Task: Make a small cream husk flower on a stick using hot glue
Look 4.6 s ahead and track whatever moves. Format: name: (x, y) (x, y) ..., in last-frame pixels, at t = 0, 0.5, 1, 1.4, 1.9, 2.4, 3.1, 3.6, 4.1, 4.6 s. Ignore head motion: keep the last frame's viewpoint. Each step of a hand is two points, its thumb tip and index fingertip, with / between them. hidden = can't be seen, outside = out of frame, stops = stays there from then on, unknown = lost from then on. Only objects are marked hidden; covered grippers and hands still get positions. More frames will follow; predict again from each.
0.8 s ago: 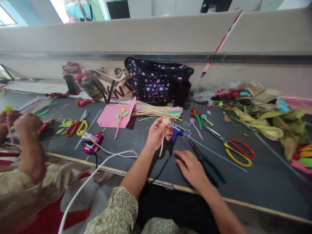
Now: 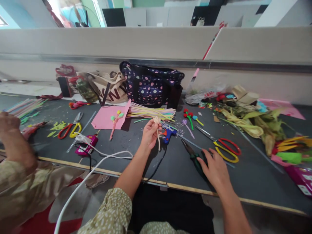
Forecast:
cream husk flower on a stick: (156, 121) (160, 124) (161, 124) (161, 123) (163, 124) (160, 123) (154, 121) stops
green-handled pliers: (194, 157) (194, 157) (195, 156) (195, 155) (200, 139) (187, 125) (174, 132) stops
left hand: (159, 125)/(157, 122) (160, 124)/(162, 123) (163, 127)/(163, 122) (163, 128)/(162, 122) (165, 129)/(163, 122) (162, 127)/(159, 121) (157, 124)/(153, 120) stops
right hand: (201, 157)/(203, 150) (199, 159)/(198, 152) (198, 158)/(197, 152) (195, 158)/(197, 153) (194, 150)/(193, 139) (187, 138)/(187, 131) (178, 144)/(177, 137) (178, 144)/(176, 137) (179, 143)/(177, 136) (181, 142)/(177, 135)

